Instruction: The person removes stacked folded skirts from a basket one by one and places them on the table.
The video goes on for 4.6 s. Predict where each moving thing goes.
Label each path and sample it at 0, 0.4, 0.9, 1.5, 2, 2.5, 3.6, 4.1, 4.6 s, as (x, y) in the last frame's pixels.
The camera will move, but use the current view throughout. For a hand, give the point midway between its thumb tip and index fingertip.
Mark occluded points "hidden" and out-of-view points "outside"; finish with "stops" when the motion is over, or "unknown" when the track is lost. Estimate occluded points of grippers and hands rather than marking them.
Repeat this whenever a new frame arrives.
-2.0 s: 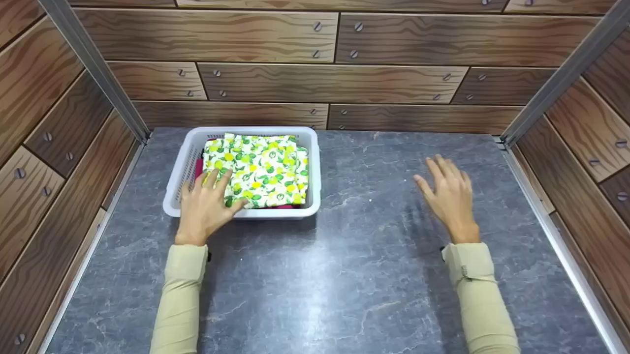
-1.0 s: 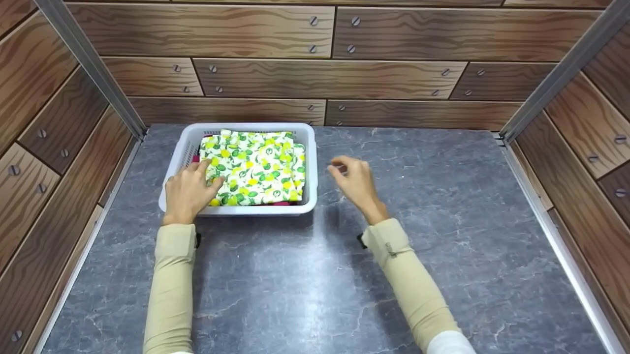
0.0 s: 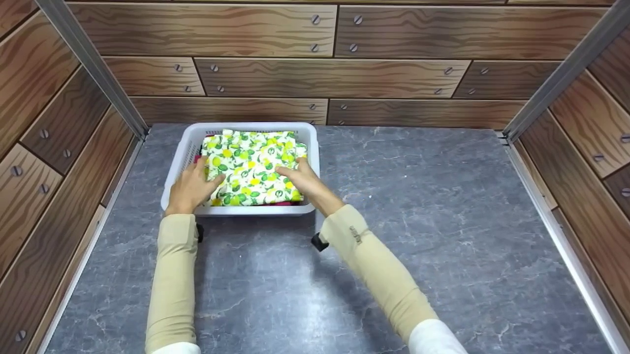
folded lemon-print skirt: (254, 168) (254, 168) (253, 168) (253, 168) (252, 168) (251, 170) (286, 154) (311, 152) (335, 152)
left hand: (227, 171) (229, 170) (218, 170) (223, 172) (226, 171) (233, 172) (264, 160) (289, 158) (312, 157)
right hand: (299, 167) (301, 173) (303, 176) (305, 175) (298, 170) (294, 172) (333, 156) (357, 155) (379, 157)

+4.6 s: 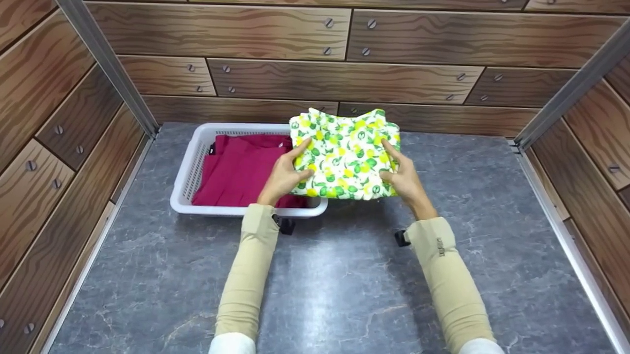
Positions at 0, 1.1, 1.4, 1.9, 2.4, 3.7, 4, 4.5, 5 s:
folded lemon-print skirt: (345, 156) (386, 167) (385, 173) (383, 176) (385, 173) (376, 165) stops
left hand: (322, 160) (365, 166) (366, 173) (372, 182) (375, 196) (331, 170) (317, 173) (297, 171) (281, 172)
right hand: (389, 162) (423, 174) (421, 177) (421, 174) (401, 207) (373, 178) (368, 175) (364, 171) (344, 168)

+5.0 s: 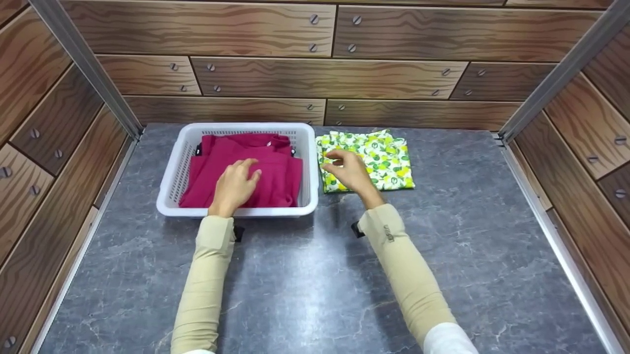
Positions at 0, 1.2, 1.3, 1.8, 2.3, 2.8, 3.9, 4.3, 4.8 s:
left hand: (270, 171) (234, 174) (232, 174) (221, 176) (216, 179) (220, 184) (228, 173) (231, 175) (234, 181)
right hand: (334, 165) (295, 172) (294, 172) (291, 181) (294, 182) (290, 183) (291, 177) (290, 174) (286, 178)

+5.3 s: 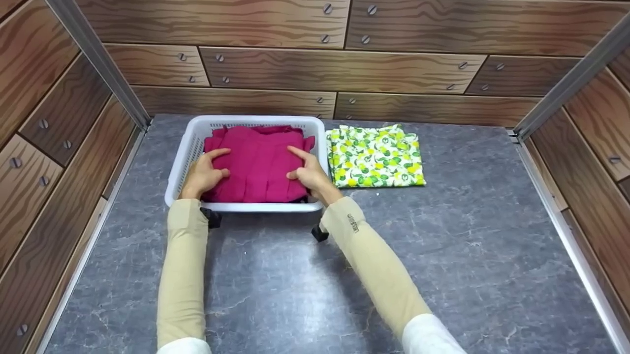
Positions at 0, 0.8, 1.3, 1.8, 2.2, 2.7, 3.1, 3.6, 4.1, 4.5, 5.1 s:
folded magenta pleated skirt: (258, 164) (263, 150) (261, 161) (263, 165) (261, 165) (264, 156) (275, 146) (299, 145) (329, 149) (357, 154) (392, 181)
left hand: (239, 167) (239, 153) (237, 162) (237, 168) (244, 173) (243, 162) (252, 154) (275, 152) (303, 156) (332, 161) (367, 188)
right hand: (298, 167) (305, 151) (299, 158) (298, 162) (299, 163) (308, 155) (321, 149) (346, 152) (374, 157) (402, 164) (435, 189)

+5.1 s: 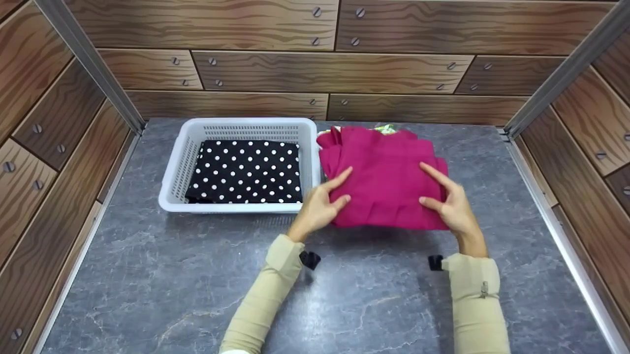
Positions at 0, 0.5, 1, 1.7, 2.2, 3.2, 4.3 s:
folded magenta pleated skirt: (383, 179) (378, 215) (371, 206) stops
left hand: (359, 187) (355, 220) (346, 212) (346, 208) (348, 215) (298, 181) (237, 161)
right hand: (425, 187) (417, 220) (405, 214) (405, 212) (411, 197) (361, 153) (308, 148)

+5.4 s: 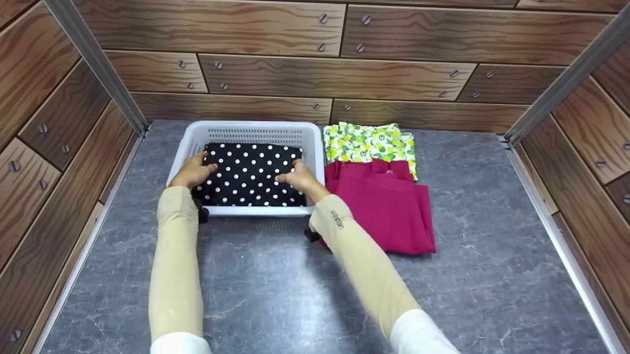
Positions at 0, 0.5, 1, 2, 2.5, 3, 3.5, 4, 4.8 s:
folded black polka-dot skirt: (250, 175) (251, 175) (252, 175) (251, 176) (252, 176) (249, 174) (261, 160) (292, 154) (339, 162)
left hand: (225, 165) (225, 174) (235, 179) (232, 176) (234, 184) (225, 181) (232, 165) (261, 159) (304, 164)
right hand: (296, 176) (297, 184) (297, 180) (286, 183) (290, 185) (294, 178) (310, 166) (341, 165) (385, 178)

